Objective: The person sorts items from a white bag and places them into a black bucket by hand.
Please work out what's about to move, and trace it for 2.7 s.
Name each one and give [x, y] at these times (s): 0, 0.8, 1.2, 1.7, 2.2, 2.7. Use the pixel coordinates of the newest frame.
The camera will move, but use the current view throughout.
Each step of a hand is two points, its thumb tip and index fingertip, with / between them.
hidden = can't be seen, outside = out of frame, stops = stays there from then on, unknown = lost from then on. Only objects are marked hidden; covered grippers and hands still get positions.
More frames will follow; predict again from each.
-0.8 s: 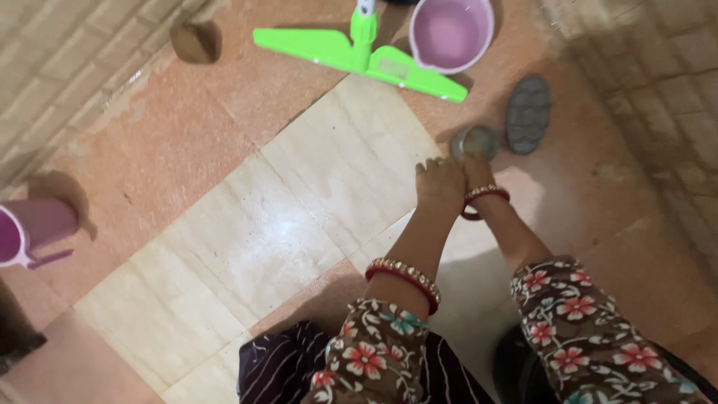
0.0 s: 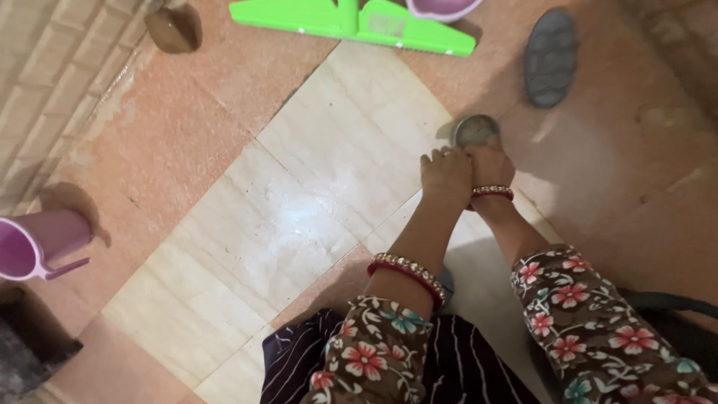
small round grey container: [476, 134] [497, 145] [491, 139] [499, 114] [623, 89] outside
left hand: [462, 176]/[452, 153] [504, 175]/[494, 135] [525, 175]/[510, 115] [557, 160]/[537, 94] [663, 109]/[535, 80] outside/[617, 192]
right hand: [464, 157]/[463, 155] [517, 148]/[507, 152] [524, 136]/[512, 146] [560, 108]/[540, 124] [669, 134]/[655, 134] unknown

